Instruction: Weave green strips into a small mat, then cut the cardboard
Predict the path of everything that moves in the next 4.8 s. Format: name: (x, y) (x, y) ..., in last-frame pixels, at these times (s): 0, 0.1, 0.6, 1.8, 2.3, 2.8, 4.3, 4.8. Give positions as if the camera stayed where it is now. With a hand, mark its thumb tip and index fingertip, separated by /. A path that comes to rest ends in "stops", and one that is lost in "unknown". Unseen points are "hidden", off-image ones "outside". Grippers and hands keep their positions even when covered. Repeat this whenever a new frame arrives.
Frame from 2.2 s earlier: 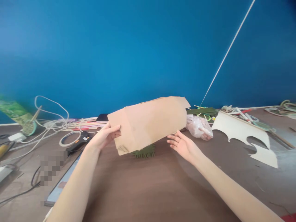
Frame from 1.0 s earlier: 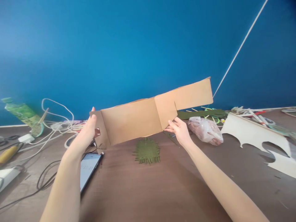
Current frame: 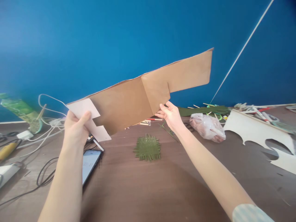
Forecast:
long brown cardboard piece: (133, 102) (133, 102) (132, 103) (133, 103) (139, 111) (146, 114) (142, 111) (122, 102)
black-handled scissors: hidden hidden hidden (180, 131) (178, 127) (181, 103) (185, 106) (156, 120)
left hand: (93, 112)/(83, 108) (94, 116)/(84, 108) (98, 115)/(89, 110) (105, 117)/(100, 113) (100, 119)/(107, 116) (109, 118)/(116, 118) (146, 131)/(151, 125) (122, 119)/(123, 114)
right hand: (159, 104)/(158, 101) (159, 103)/(159, 100) (158, 106)/(158, 103) (188, 131)/(183, 130) (182, 135)/(181, 133) (170, 111)/(178, 106) (170, 111)/(178, 110) (151, 126)/(154, 126)

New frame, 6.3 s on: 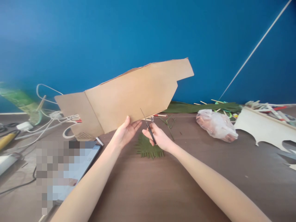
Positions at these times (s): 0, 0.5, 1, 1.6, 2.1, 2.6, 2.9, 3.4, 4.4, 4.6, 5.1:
long brown cardboard piece: (130, 96) (129, 95) (130, 94) (135, 99) (135, 99) (137, 101) (137, 101) (139, 102) (138, 103) (140, 104) (142, 104)
black-handled scissors: (148, 126) (148, 125) (149, 125) (151, 125) (151, 124) (152, 124) (152, 124) (152, 123) (152, 122) (154, 123) (154, 122)
left hand: (130, 115)/(133, 116) (130, 115)/(136, 111) (132, 115)/(137, 115) (136, 118)/(143, 118) (136, 118)/(142, 117) (137, 120)/(144, 120) (138, 121)/(145, 120) (139, 121)/(145, 120) (140, 122)/(145, 122) (142, 123)/(148, 125) (142, 123)/(148, 125)
right hand: (141, 133)/(149, 132) (142, 133)/(149, 135) (142, 132)/(151, 135) (142, 129)/(151, 136) (142, 130)/(153, 136) (143, 130)/(150, 136) (144, 128)/(151, 136) (144, 128)/(148, 134) (144, 127)/(152, 136) (145, 126)/(150, 133) (146, 125)/(151, 130)

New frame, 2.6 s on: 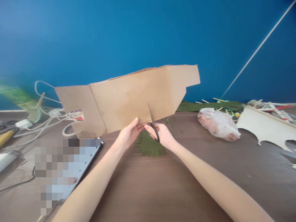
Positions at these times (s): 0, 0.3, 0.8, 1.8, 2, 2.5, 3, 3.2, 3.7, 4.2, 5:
long brown cardboard piece: (138, 98) (138, 99) (140, 99) (140, 100) (142, 101) (143, 101) (142, 101) (142, 103) (142, 104) stops
left hand: (138, 118)/(145, 118) (140, 119)/(146, 118) (140, 119)/(147, 118) (141, 120)/(147, 120) (144, 121)/(150, 123) (144, 121)/(150, 124) (143, 121)/(147, 123) (144, 121)/(149, 123) (145, 123)/(152, 125) (145, 123)/(152, 123) (145, 124)/(152, 126)
right hand: (144, 128)/(151, 135) (145, 126)/(152, 135) (146, 126)/(149, 133) (146, 126)/(154, 135) (147, 124)/(151, 132) (147, 123)/(152, 128) (147, 123)/(156, 133) (148, 123)/(154, 134) (150, 120)/(149, 128) (147, 122)/(154, 130) (149, 121)/(149, 126)

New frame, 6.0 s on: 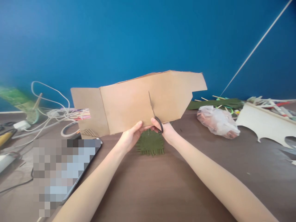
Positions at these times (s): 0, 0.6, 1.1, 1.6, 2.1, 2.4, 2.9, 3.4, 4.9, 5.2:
long brown cardboard piece: (143, 101) (143, 103) (142, 103) (141, 103) (144, 100) (143, 102) (145, 102) (143, 101) (118, 86) (118, 85)
left hand: (144, 121)/(151, 121) (142, 121)/(148, 120) (142, 121)/(148, 117) (138, 119)/(143, 119) (136, 118)/(139, 113) (136, 118)/(139, 116) (136, 117)/(138, 115) (136, 116)/(136, 111) (113, 107)/(114, 102) (114, 107)/(115, 103)
right hand: (151, 120)/(152, 123) (148, 121)/(155, 130) (148, 120)/(155, 128) (149, 121)/(150, 131) (143, 126)/(147, 131) (147, 125)/(149, 134) (143, 128)/(150, 135) (144, 126)/(148, 136) (155, 119)/(147, 121) (157, 117)/(148, 120)

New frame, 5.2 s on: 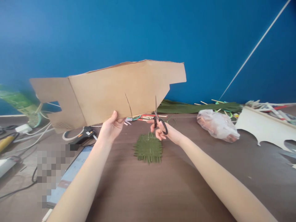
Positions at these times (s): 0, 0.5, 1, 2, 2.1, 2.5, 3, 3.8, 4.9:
long brown cardboard piece: (120, 91) (121, 91) (121, 91) (121, 93) (121, 93) (120, 93) (121, 93) (126, 95) (131, 103)
black-handled scissors: (157, 117) (158, 117) (157, 117) (158, 116) (158, 116) (157, 115) (159, 115) (164, 115) (155, 126)
left hand: (116, 111)/(117, 108) (117, 110)/(118, 109) (117, 112)/(119, 109) (117, 114)/(120, 108) (117, 114)/(120, 108) (117, 113)/(120, 107) (120, 113)/(121, 108) (125, 116)/(129, 109) (136, 121)/(137, 121)
right hand: (158, 121)/(149, 124) (159, 123)/(149, 124) (157, 123)/(150, 123) (154, 125)/(157, 129) (154, 124)/(157, 128) (153, 123)/(159, 129) (156, 119)/(158, 131) (158, 116)/(161, 128) (147, 129)/(153, 138)

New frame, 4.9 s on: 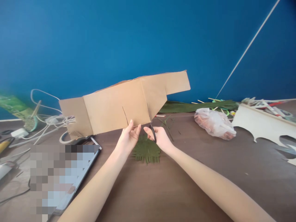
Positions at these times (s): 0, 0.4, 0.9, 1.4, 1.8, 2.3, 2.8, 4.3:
long brown cardboard piece: (127, 104) (125, 102) (124, 102) (125, 102) (126, 103) (128, 105) (130, 106) (134, 108)
black-handled scissors: (152, 126) (152, 125) (153, 123) (153, 122) (154, 121) (156, 119) (156, 120) (158, 119)
left hand: (133, 122)/(133, 122) (135, 121)/(134, 123) (137, 121)/(136, 124) (137, 121)/(136, 125) (138, 122)/(136, 124) (140, 124)/(139, 127) (141, 124)/(140, 126) (142, 125)/(143, 124)
right hand: (143, 129)/(150, 138) (143, 129)/(149, 137) (145, 126)/(150, 134) (145, 127)/(152, 136) (145, 125)/(152, 136) (148, 119)/(158, 133) (148, 121)/(155, 132) (150, 118)/(150, 122)

